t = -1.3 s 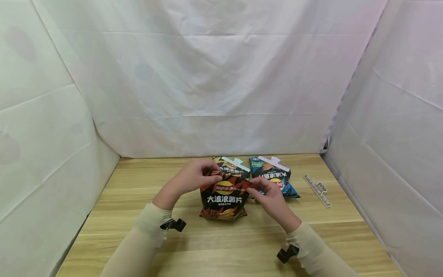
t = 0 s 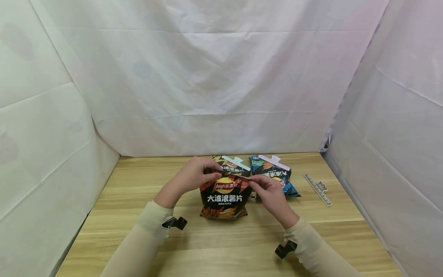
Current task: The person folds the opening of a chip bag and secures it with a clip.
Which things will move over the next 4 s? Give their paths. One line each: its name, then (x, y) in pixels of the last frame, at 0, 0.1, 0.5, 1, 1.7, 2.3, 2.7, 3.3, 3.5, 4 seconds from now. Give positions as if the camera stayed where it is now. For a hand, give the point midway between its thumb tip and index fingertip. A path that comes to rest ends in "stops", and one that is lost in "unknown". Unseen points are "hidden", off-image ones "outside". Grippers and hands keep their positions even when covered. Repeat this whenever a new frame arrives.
right hand: (250, 183) (249, 182) (249, 183) (250, 185) (248, 183) (237, 185) (238, 186) (243, 187) (244, 187) (259, 177)

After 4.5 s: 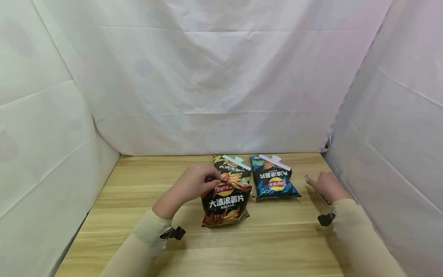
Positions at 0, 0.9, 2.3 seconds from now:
grey-white bag clip: (319, 189) (317, 187) (272, 162)
right hand: (316, 185) (320, 191) (285, 170)

